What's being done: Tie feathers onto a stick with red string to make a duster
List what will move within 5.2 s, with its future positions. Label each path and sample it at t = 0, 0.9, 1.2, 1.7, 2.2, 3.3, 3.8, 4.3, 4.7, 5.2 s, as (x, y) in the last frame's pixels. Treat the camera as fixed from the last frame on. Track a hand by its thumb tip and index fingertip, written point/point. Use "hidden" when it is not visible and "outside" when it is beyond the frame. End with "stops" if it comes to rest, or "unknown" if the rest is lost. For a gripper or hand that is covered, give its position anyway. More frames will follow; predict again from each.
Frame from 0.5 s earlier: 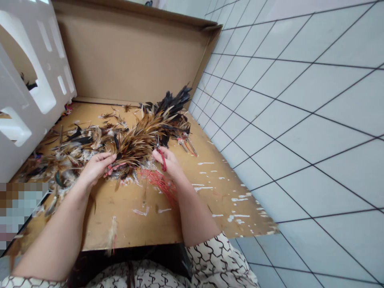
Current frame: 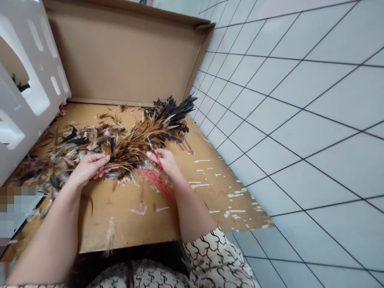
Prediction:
brown and black feather duster: (143, 138) (139, 142) (140, 145) (136, 144) (134, 146) (130, 149) (135, 145) (139, 141) (143, 137) (140, 136)
red-handled scissors: (154, 153) (167, 150) (165, 152) (168, 150) (166, 150) (170, 149) (172, 148) (158, 153) (137, 170) (133, 173)
piece of red string: (101, 171) (94, 171) (91, 173) (87, 172) (84, 174) hidden hidden hidden hidden hidden
left hand: (114, 158)/(107, 164) (109, 161)/(101, 164) (107, 165)/(97, 169) (104, 161)/(95, 165) (97, 162)/(90, 167) (91, 166)/(83, 171) unknown
right hand: (145, 151)/(153, 160) (160, 142)/(158, 150) (156, 144)/(157, 155) (160, 143)/(160, 150) (157, 144)/(158, 151) (164, 139)/(163, 151) (167, 138)/(165, 149) (151, 149)/(151, 156) (125, 173)/(135, 174) (124, 177)/(134, 178)

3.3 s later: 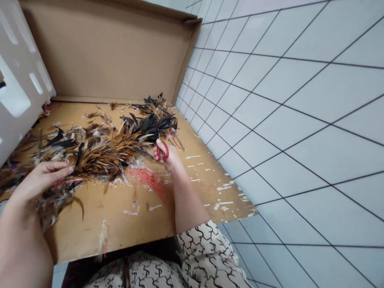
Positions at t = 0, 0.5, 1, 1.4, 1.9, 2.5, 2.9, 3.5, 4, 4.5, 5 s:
brown and black feather duster: (120, 149) (124, 144) (129, 140) (132, 136) (130, 136) (129, 134) (126, 136) (123, 134) (120, 136) (121, 139) (122, 141)
red-handled scissors: (161, 147) (163, 146) (149, 151) (128, 170) (124, 173) (131, 161) (135, 160) (137, 159) (147, 151) (151, 149) (156, 149)
right hand: (155, 137)/(154, 150) (157, 136)/(156, 147) (141, 149)/(142, 155) (115, 174)/(126, 174) (114, 178)/(125, 178) (121, 164)/(130, 168) (125, 160)/(132, 167) (126, 159)/(134, 165) (139, 147)/(141, 156) (142, 145)/(144, 154) (150, 139)/(150, 152)

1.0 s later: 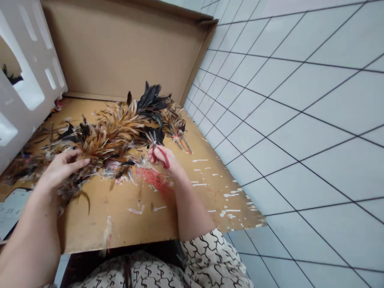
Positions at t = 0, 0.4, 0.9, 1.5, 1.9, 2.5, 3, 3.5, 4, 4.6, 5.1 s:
brown and black feather duster: (138, 139) (142, 136) (139, 135) (139, 133) (136, 135) (133, 133) (129, 135) (131, 138) (131, 139) (128, 142) (126, 142)
red-handled scissors: (158, 152) (136, 169) (131, 172) (140, 160) (144, 159) (145, 159) (156, 151) (160, 150) (166, 150) (171, 146) (173, 145)
right hand: (151, 149)/(150, 155) (124, 172)/(133, 173) (122, 176)/(132, 177) (130, 162)/(138, 167) (134, 159)/(140, 166) (135, 158)/(141, 165) (148, 147)/(150, 156) (152, 145)/(153, 154) (160, 140)/(159, 153) (166, 137)/(163, 147) (169, 135)/(166, 146)

